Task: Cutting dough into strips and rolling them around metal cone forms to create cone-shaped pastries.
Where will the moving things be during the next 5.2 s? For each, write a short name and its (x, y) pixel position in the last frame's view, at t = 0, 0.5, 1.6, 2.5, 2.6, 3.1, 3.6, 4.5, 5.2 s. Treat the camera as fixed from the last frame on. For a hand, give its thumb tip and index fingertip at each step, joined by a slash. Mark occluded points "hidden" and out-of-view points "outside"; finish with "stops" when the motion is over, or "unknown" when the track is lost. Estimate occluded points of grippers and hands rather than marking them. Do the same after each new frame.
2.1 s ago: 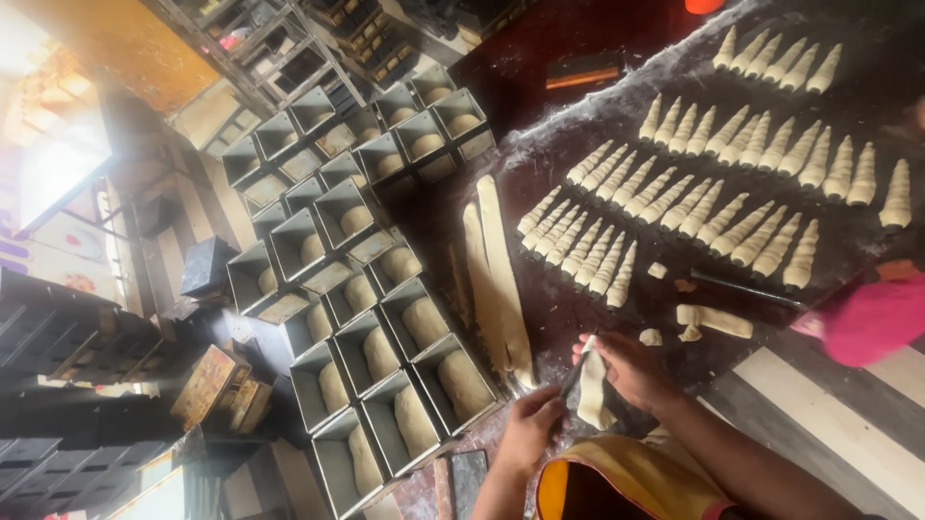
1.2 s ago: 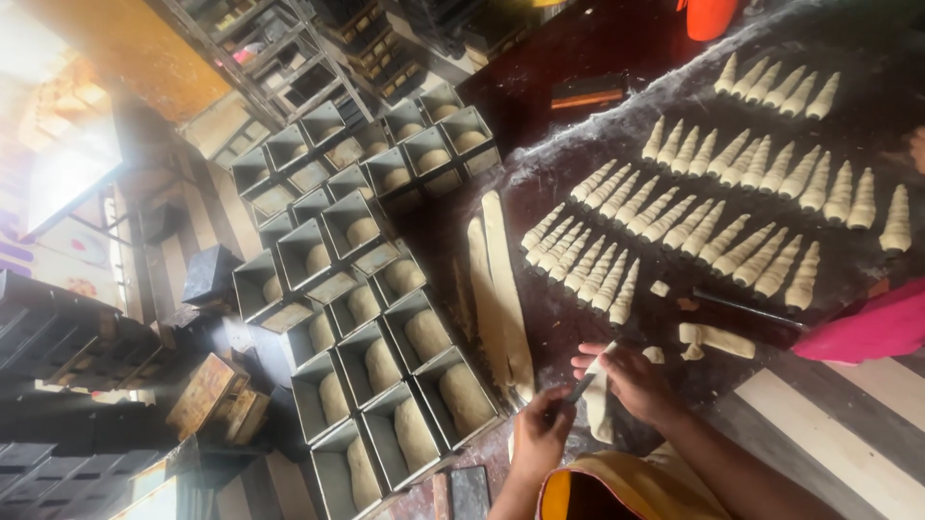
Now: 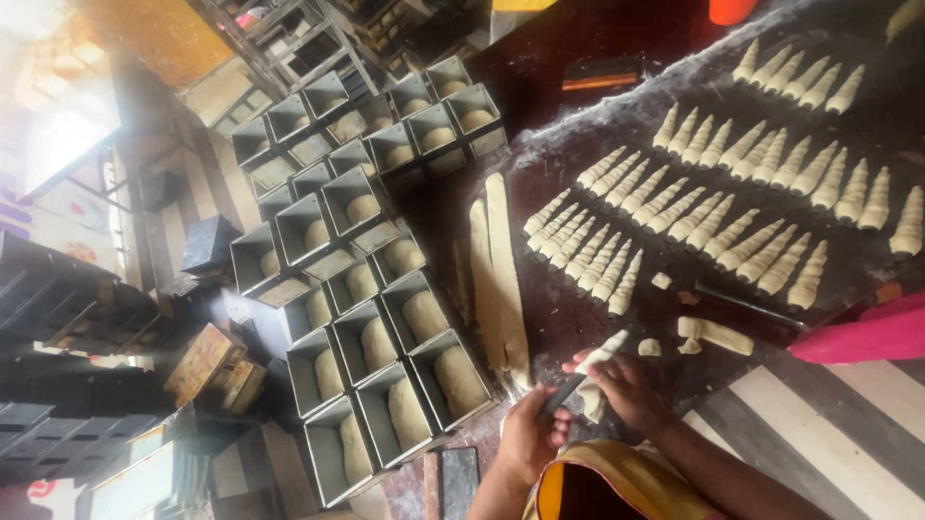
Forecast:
dough strip wound into a cone: (601, 357) (597, 359) (608, 357) (603, 348) (597, 341) (601, 341) (610, 335) (581, 335) (590, 349)
metal cone form: (572, 381) (570, 383) (598, 362) (594, 356) (591, 350) (595, 348) (606, 342) (580, 342) (587, 355)
left hand: (545, 394)/(553, 389) (547, 393)/(553, 388) (553, 384)/(556, 380) (558, 384)/(561, 380) (558, 383)/(558, 380) (565, 385)/(560, 382) (576, 387)/(565, 382) (559, 388)/(555, 388) (576, 394)/(555, 379)
right hand: (592, 366)/(577, 361) (589, 376)/(575, 366) (587, 378)/(577, 363) (585, 378)/(578, 374) (583, 379)/(577, 372) (583, 380)/(575, 368) (587, 377)/(596, 387) (579, 390)/(575, 385) (573, 404)/(572, 400)

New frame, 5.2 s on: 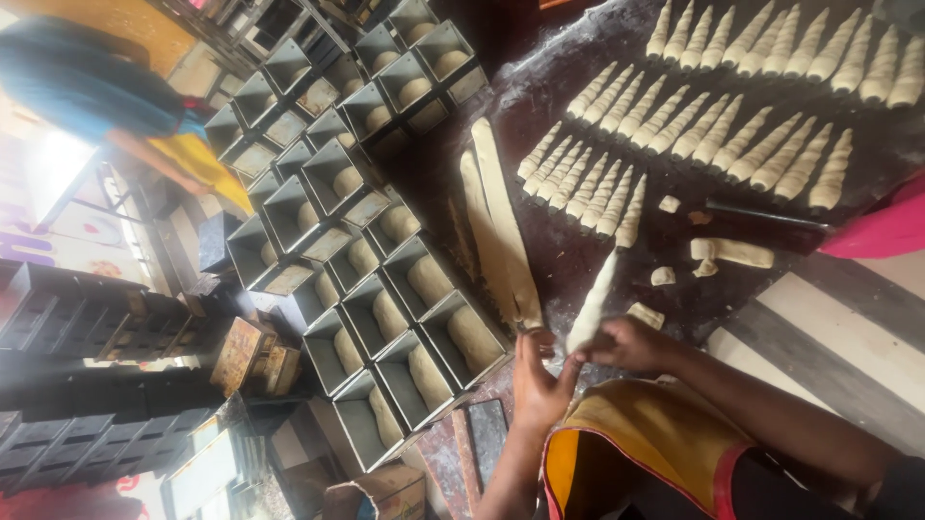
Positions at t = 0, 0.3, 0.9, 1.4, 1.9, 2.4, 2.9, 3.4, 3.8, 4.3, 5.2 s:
dough strip wound into a cone: (593, 303) (550, 310) (588, 296) (635, 235) (569, 163) (552, 137) stops
metal cone form: (590, 309) (550, 313) (588, 301) (637, 237) (569, 163) (552, 137) stops
metal cone form: (766, 215) (766, 215) (766, 215) (766, 215) (700, 230) (639, 244) (584, 257) (582, 369) (594, 375) (551, 360) (584, 348)
long dough strip: (503, 217) (503, 217) (503, 217) (503, 217) (503, 217) (503, 217) (503, 217) (503, 217) (541, 215) (603, 343) (588, 345)
left hand: (581, 351)/(558, 339) (582, 344)/(561, 334) (588, 318)/(566, 308) (655, 258)/(631, 250) (569, 187)/(559, 191) (580, 171)/(561, 162) (610, 272)/(610, 265) (599, 380)/(591, 374) (604, 384)/(592, 376) (581, 372)/(580, 368) (596, 363)/(594, 371)
right hand: (585, 357)/(584, 352) (580, 369)/(565, 346) (625, 339)/(610, 311) (650, 297)/(642, 291) (735, 228)/(723, 204) (761, 217)/(743, 202) (651, 257)/(636, 257) (512, 156)/(511, 152) (514, 142)/(515, 133) (604, 323)/(592, 327) (612, 385)/(608, 384)

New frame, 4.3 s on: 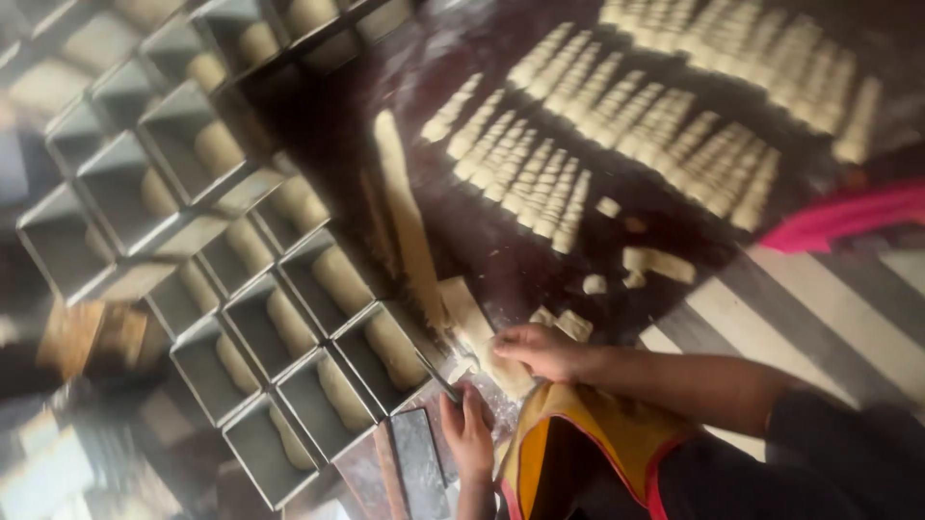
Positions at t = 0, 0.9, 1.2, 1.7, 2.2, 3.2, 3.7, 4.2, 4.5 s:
metal cone form: (438, 377) (474, 377) (466, 398) (487, 396) (510, 382) (500, 396) (500, 408) (505, 382) (510, 373)
long dough strip: (488, 344) (474, 346) (491, 370) (473, 355) (485, 347) (506, 368) (518, 361) (514, 350) (521, 343)
left hand: (469, 393)/(467, 388) (486, 407)/(484, 409) (463, 420)/(464, 394) (473, 443)/(474, 418) (483, 447)/(506, 436) (495, 439)/(493, 420) (483, 428)/(492, 425) (489, 423)/(486, 414) (490, 415)/(489, 409)
right hand: (494, 345)/(481, 346) (498, 405)/(493, 401) (507, 382)/(495, 378) (510, 385)/(495, 378) (525, 361)/(509, 347) (530, 376)/(509, 360) (525, 389)/(506, 369) (512, 382)/(498, 380) (517, 377)/(496, 372)

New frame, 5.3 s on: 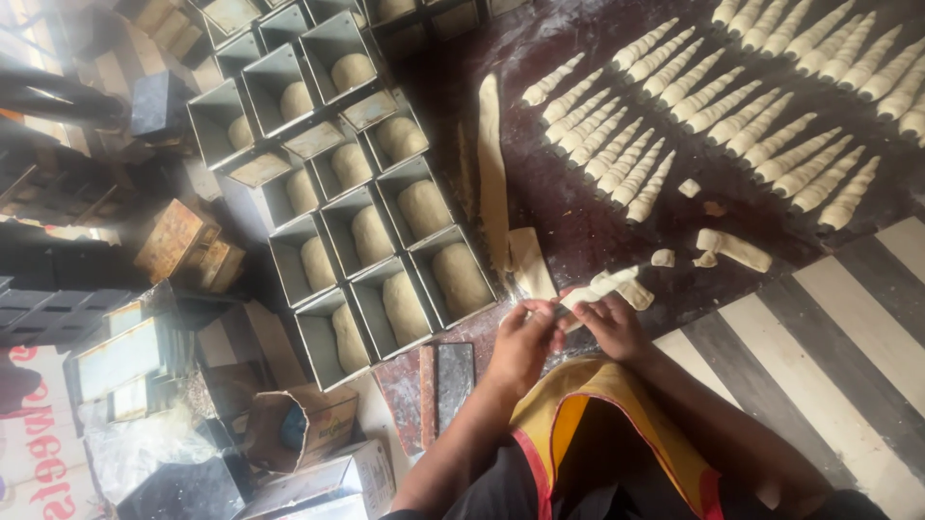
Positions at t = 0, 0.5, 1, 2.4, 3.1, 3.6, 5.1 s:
metal cone form: (588, 295) (590, 287) (593, 291) (592, 273) (577, 283) (573, 271) (682, 196)
long dough strip: (597, 289) (595, 283) (599, 288) (596, 269) (582, 280) (576, 267) (683, 193)
left hand: (544, 311)/(549, 313) (545, 311)/(548, 311) (545, 316)/(542, 311) (543, 310)/(542, 304) (533, 311)/(532, 307) (541, 310)/(529, 298) (676, 224)/(661, 204)
right hand: (582, 306)/(568, 297) (576, 311)/(565, 294) (574, 316)/(562, 300) (573, 305)/(563, 291) (557, 312)/(547, 296) (549, 307)/(542, 301) (661, 248)/(654, 240)

